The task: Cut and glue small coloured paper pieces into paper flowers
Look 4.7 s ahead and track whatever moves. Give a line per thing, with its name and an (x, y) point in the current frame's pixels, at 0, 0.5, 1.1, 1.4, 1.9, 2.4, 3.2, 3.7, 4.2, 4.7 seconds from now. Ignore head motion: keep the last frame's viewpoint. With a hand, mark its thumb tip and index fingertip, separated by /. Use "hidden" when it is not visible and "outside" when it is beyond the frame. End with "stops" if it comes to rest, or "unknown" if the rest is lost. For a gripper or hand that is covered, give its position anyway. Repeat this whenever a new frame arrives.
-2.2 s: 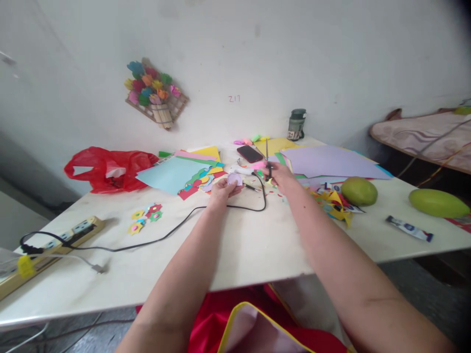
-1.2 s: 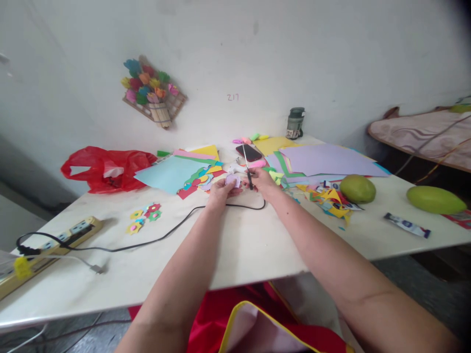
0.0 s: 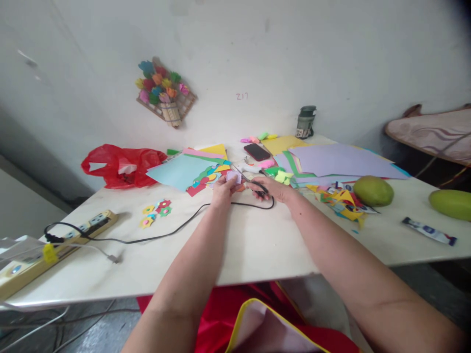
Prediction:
right hand: (245, 186)/(252, 191) (246, 189)/(250, 192) (246, 188)/(254, 192) (248, 188)/(255, 192) (249, 187)/(258, 191) (249, 187)/(260, 192) (253, 189)/(258, 192) (255, 190)/(258, 191) (250, 189)/(256, 192) (251, 189)/(250, 189)

